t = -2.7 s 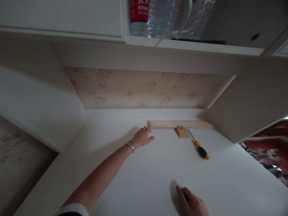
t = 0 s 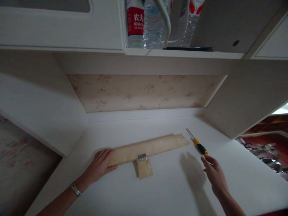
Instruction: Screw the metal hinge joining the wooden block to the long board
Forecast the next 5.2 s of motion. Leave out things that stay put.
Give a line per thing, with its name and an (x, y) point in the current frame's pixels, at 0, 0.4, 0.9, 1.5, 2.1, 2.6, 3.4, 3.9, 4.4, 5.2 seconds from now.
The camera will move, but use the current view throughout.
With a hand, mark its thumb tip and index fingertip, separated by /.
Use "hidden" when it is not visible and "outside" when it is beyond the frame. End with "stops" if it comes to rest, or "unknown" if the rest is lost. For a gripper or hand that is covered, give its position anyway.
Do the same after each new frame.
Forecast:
long wooden board with hinged block: (144, 149) (146, 150) (143, 150) (143, 149) (142, 149) (142, 149) (142, 149) (136, 151) (149, 150) (149, 150)
yellow and black screwdriver: (198, 144) (197, 143) (197, 140) (170, 156) (162, 159) (156, 156) (147, 154) (142, 147) hidden hidden
left hand: (115, 166)/(114, 152) (118, 162)/(118, 149) (126, 168)/(127, 164) (139, 165)/(139, 170) (138, 167)/(138, 171) (137, 168)/(138, 171) (138, 168)/(138, 171) (135, 166)/(136, 167) (138, 158)/(149, 154) (136, 161)/(142, 157)
right hand: (201, 157)/(203, 157) (197, 146)/(206, 144) (201, 144)/(201, 144) (175, 162)/(178, 157) (163, 162)/(168, 153) (155, 157)/(159, 149) (145, 158)/(146, 150) (136, 150)/(136, 146) (136, 159)/(137, 135) (158, 169)/(157, 168)

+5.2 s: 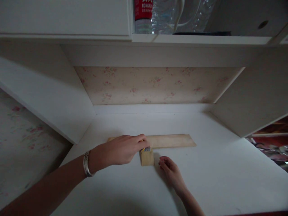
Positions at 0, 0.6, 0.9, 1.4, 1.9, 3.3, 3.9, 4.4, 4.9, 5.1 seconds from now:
yellow and black screwdriver: hidden (142, 144) (143, 147) (145, 139) (144, 137) (145, 134) (147, 135) (146, 137) (146, 133) (146, 137)
left hand: (140, 151)/(146, 148) (145, 150)/(143, 141) (140, 145)/(147, 143) (146, 143)/(149, 137) (143, 139)/(150, 134) (148, 136)/(155, 127) (147, 135)/(147, 128) (150, 138)/(150, 129) (149, 137)/(155, 128) (149, 137)/(151, 128)
right hand: (161, 160)/(160, 160) (158, 165)/(156, 166) (157, 165)/(155, 166) (154, 158)/(156, 154) (154, 160)/(154, 156) (155, 162)/(154, 159) stops

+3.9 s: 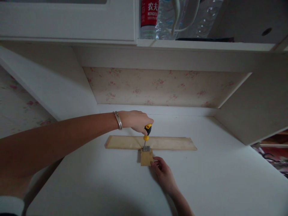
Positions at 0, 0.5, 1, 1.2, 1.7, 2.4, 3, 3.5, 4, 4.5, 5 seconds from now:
left hand: (147, 135)/(148, 128) (149, 137)/(150, 129) (148, 137)/(155, 129) (148, 137)/(151, 128) (147, 136)/(155, 127) (150, 136)/(151, 128) stops

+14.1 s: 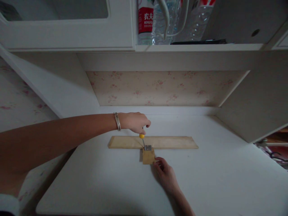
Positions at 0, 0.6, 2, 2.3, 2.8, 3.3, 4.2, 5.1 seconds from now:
yellow and black screwdriver: (142, 136) (144, 134) (145, 136) (145, 133) (144, 135) (142, 136) (144, 134) (118, 124)
left hand: (146, 135)/(148, 128) (150, 132)/(148, 126) (149, 135)/(149, 129) (145, 136)/(150, 129) (150, 134)/(149, 126) (149, 135)/(148, 126) (151, 128)/(142, 124) (120, 121)/(113, 121)
right hand: (156, 163)/(155, 160) (156, 163)/(155, 160) (156, 163)/(155, 161) (156, 163)/(155, 160) (156, 163)/(155, 161) (156, 164)/(155, 161) (156, 164)/(155, 161) (144, 149)/(148, 151)

